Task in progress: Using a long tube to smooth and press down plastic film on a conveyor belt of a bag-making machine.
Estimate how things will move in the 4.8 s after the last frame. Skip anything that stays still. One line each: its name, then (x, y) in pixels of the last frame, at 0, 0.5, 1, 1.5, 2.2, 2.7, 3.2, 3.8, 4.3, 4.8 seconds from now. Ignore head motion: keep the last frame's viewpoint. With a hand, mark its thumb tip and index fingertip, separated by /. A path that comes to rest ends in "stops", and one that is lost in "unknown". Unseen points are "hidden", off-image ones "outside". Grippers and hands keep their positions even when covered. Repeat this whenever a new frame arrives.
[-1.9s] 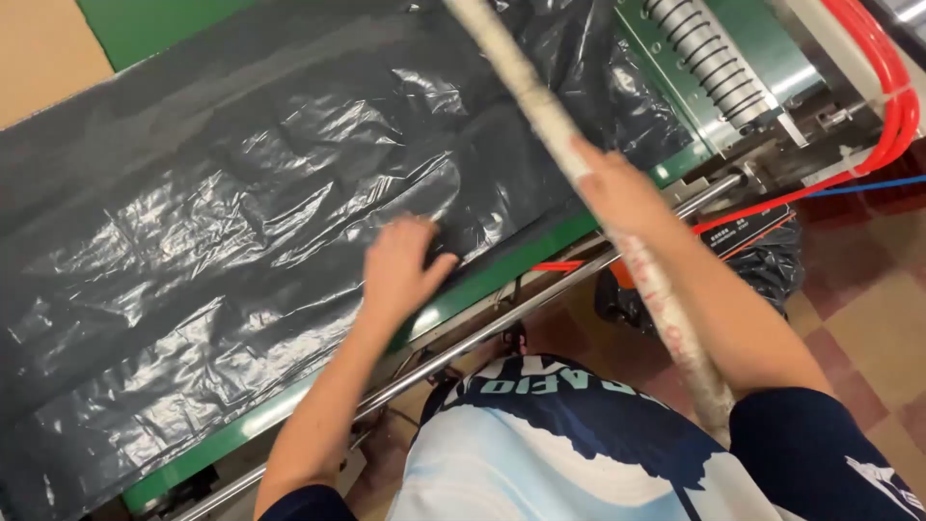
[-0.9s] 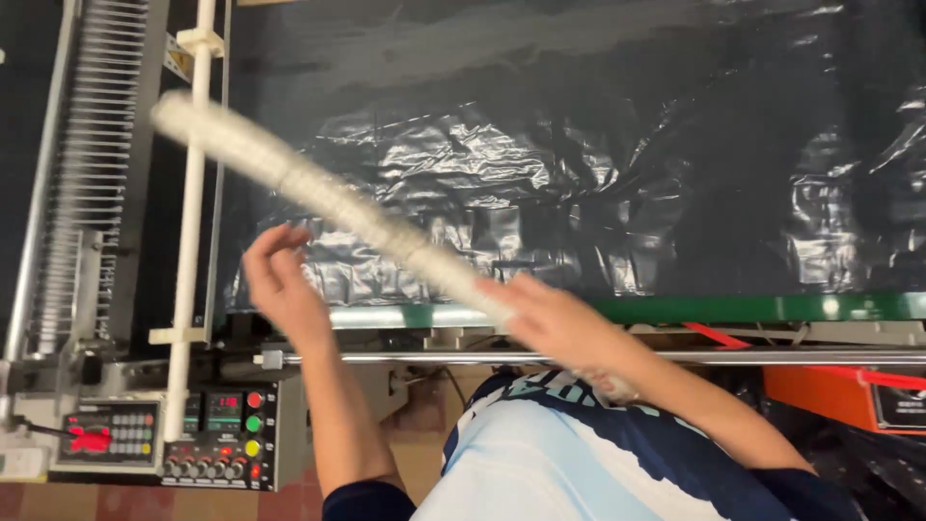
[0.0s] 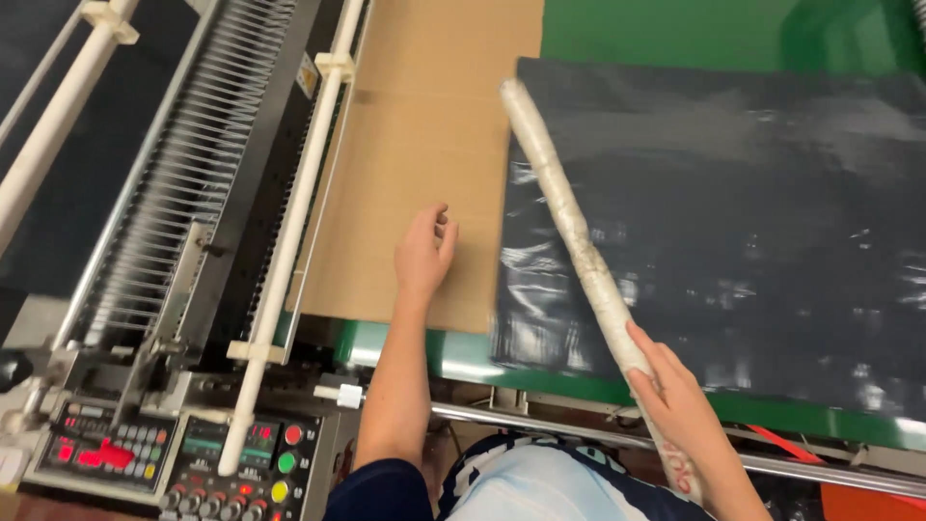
long white wrapped tube: (600, 289) (555, 285) (491, 269) (567, 278) outside outside outside (481, 341) (921, 408) (875, 381)
black plastic bag sheet: hidden hidden hidden (460, 197) (638, 224) (593, 245) (615, 261) (755, 270) hidden hidden
black plastic bag sheet: hidden hidden hidden hidden hidden hidden hidden (483, 216) (616, 248) (628, 250)
left hand: (450, 227)/(447, 212) (461, 236)/(451, 216) (423, 212)/(401, 189) (453, 218)/(441, 202) (747, 375)/(801, 353) (751, 354)/(744, 354) (822, 404)/(821, 370) (391, 270)/(407, 286) (532, 228)/(505, 206) (560, 241)/(529, 207)
right hand: (633, 367)/(629, 324) (601, 343)/(581, 304) (531, 310)/(512, 272) (600, 330)/(583, 286) outside outside outside (542, 381)/(507, 350) (918, 407)/(925, 364) (880, 410)/(885, 362)

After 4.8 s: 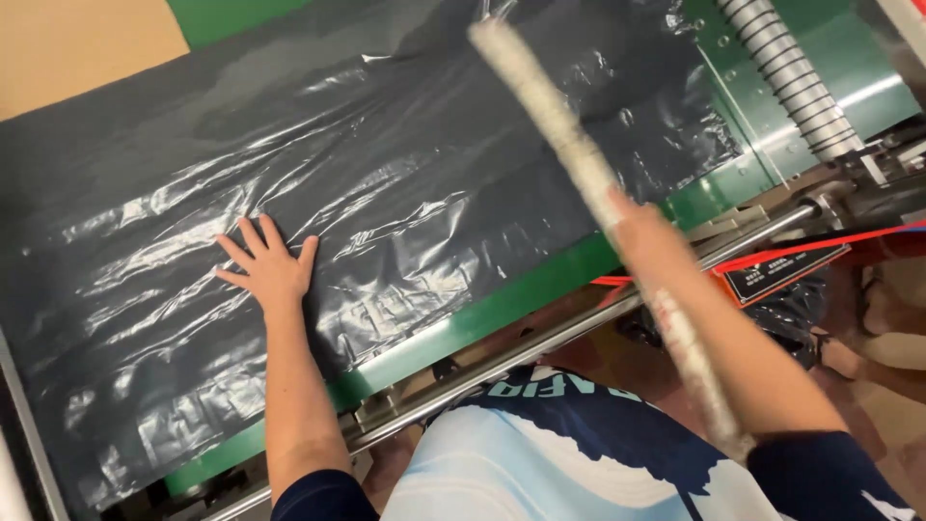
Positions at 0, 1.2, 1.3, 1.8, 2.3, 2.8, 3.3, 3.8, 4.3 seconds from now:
long white wrapped tube: (611, 210) (663, 219) (689, 201) (633, 210) (203, 387) (585, 230) (602, 226) (392, 256) (409, 315)
black plastic bag sheet: hidden (344, 217) (367, 222) (362, 223) (405, 210) hidden hidden hidden hidden
black plastic bag sheet: hidden hidden hidden hidden (30, 299) (344, 233) (379, 223) (392, 207) hidden
left hand: (312, 237)/(263, 220) (261, 247)/(221, 234) (285, 243)/(242, 229) (297, 245)/(248, 228) outside (259, 253)/(222, 238) (306, 237)/(261, 221) (150, 295)/(101, 286) (128, 302)/(114, 292)
right hand: (623, 231)/(611, 189) (658, 208)/(649, 168) (687, 187)/(683, 149) (634, 217)/(628, 180) (351, 399)/(301, 377) (606, 249)/(583, 207) (612, 246)/(596, 205) (451, 295)/(428, 265) (442, 333)/(406, 299)

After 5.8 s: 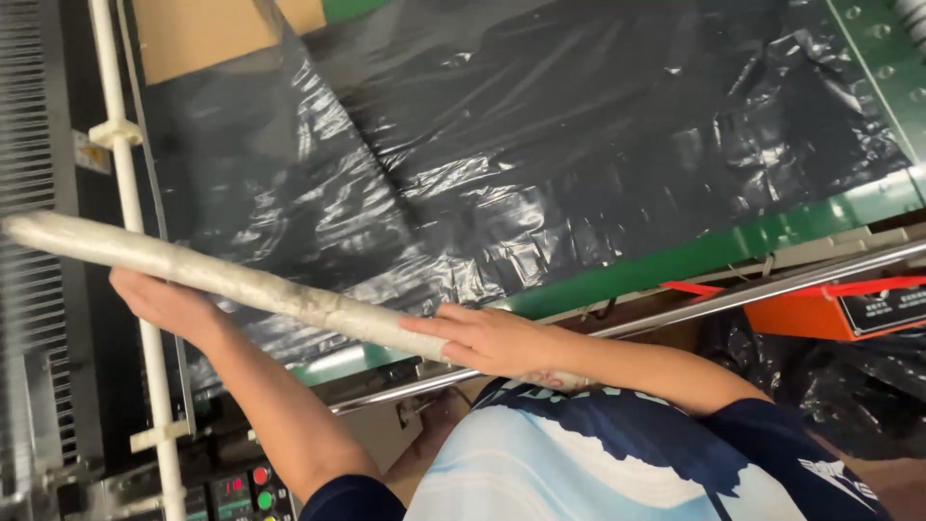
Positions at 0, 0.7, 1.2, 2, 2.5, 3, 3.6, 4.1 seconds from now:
long white wrapped tube: (326, 310) (740, 188) (761, 194) (617, 222) (768, 188) (395, 289) (598, 255) (732, 236)
black plastic bag sheet: (268, 203) (473, 188) (470, 180) hidden hidden hidden hidden hidden
black plastic bag sheet: hidden hidden hidden (468, 184) (467, 179) (503, 173) hidden hidden
black plastic bag sheet: hidden hidden hidden hidden hidden hidden (410, 194) (480, 149)
left hand: (117, 272)/(153, 262) (416, 193)/(384, 173) (411, 191)/(384, 175) (363, 206)/(337, 188) (409, 192)/(382, 173) (200, 276)/(188, 254) (320, 208)/(300, 200) (444, 186)/(414, 164)
right hand: (445, 345)/(405, 318) (739, 219)/(748, 192) (758, 181)/(767, 144) (633, 243)/(612, 206) (771, 172)/(772, 139) (488, 337)/(447, 301) (603, 268)/(584, 228) (729, 246)/(723, 202)

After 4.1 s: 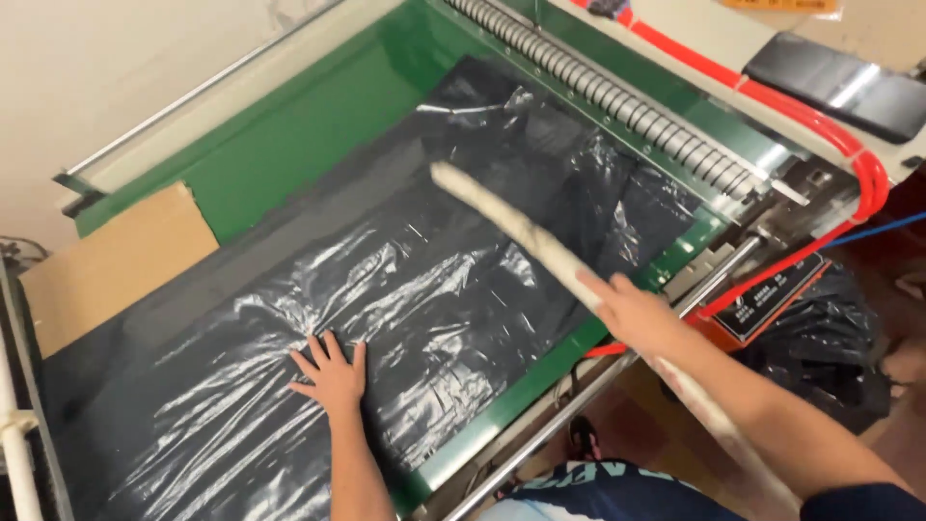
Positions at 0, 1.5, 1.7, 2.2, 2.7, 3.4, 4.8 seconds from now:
long white wrapped tube: (600, 301) (636, 270) (636, 268) (584, 254) (290, 499) (620, 293) (513, 311)
black plastic bag sheet: hidden (382, 320) (381, 317) (383, 319) (469, 256) hidden hidden
black plastic bag sheet: hidden hidden hidden hidden (134, 458) (394, 303) (496, 310)
left hand: (360, 343)/(327, 333) (338, 358)/(306, 351) (342, 359)/(310, 353) (342, 374)/(316, 360) (106, 509)/(77, 507) (396, 335)/(361, 316) (264, 375)/(245, 358)
right hand: (601, 310)/(581, 277) (632, 252)/(621, 227) (623, 251)/(615, 218) (573, 248)/(564, 210) (421, 491)/(377, 478) (619, 306)/(609, 264) (545, 347)/(525, 306)

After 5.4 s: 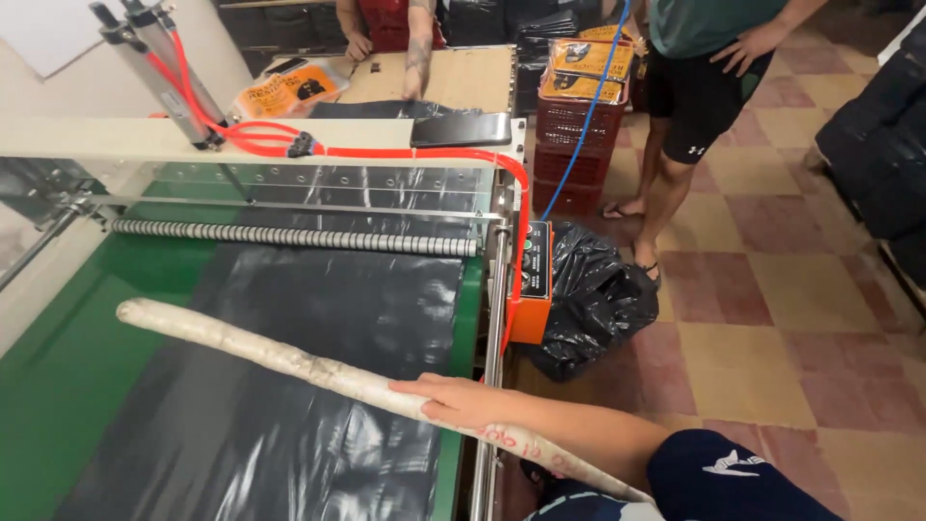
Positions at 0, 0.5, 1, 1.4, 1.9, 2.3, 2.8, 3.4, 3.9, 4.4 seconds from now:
long white wrapped tube: (383, 392) outside outside outside (443, 297) (431, 304) outside outside outside (454, 317)
black plastic bag sheet: hidden hidden outside outside outside (266, 508) outside outside outside hidden
black plastic bag sheet: hidden hidden hidden hidden hidden hidden hidden hidden outside (264, 520)
right hand: (424, 403)/(391, 383) outside outside outside (444, 305)/(413, 281) (430, 308)/(408, 292) outside outside outside (436, 307)/(417, 292)

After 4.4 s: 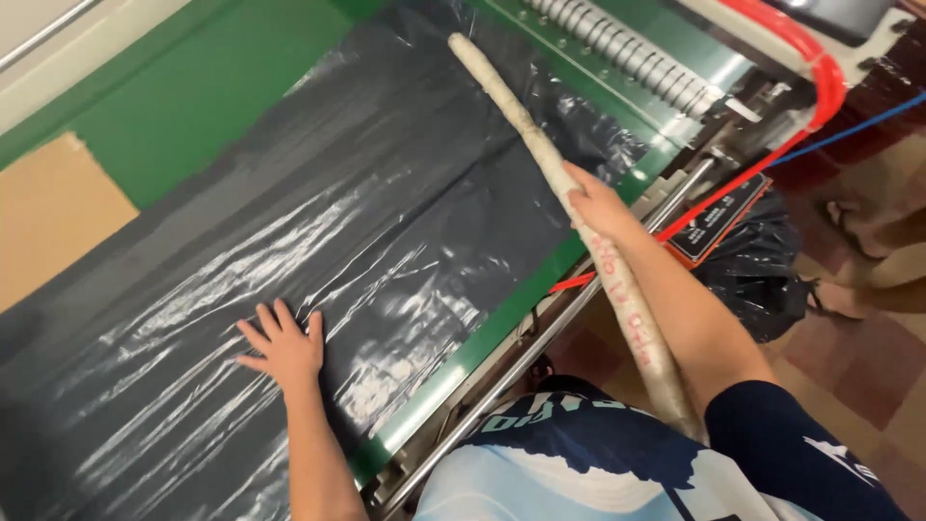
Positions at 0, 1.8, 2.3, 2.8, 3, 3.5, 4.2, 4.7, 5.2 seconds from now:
long white wrapped tube: (582, 214) (590, 197) (414, 338) (266, 464) (442, 304) (587, 208) (361, 315) (468, 272) (564, 214)
black plastic bag sheet: hidden (424, 197) (471, 192) (471, 192) (471, 192) hidden hidden hidden hidden
black plastic bag sheet: hidden hidden hidden (175, 356) (228, 336) (319, 288) (326, 308) hidden hidden
black plastic bag sheet: hidden hidden hidden hidden hidden hidden hidden (284, 331) (314, 317)
right hand: (573, 193)/(564, 164) (583, 191)/(576, 158) (419, 350)/(384, 322) (368, 447)/(313, 432) (438, 326)/(409, 297) (578, 190)/(574, 159) (433, 325)/(397, 288) (459, 273)/(444, 259) (549, 198)/(541, 161)

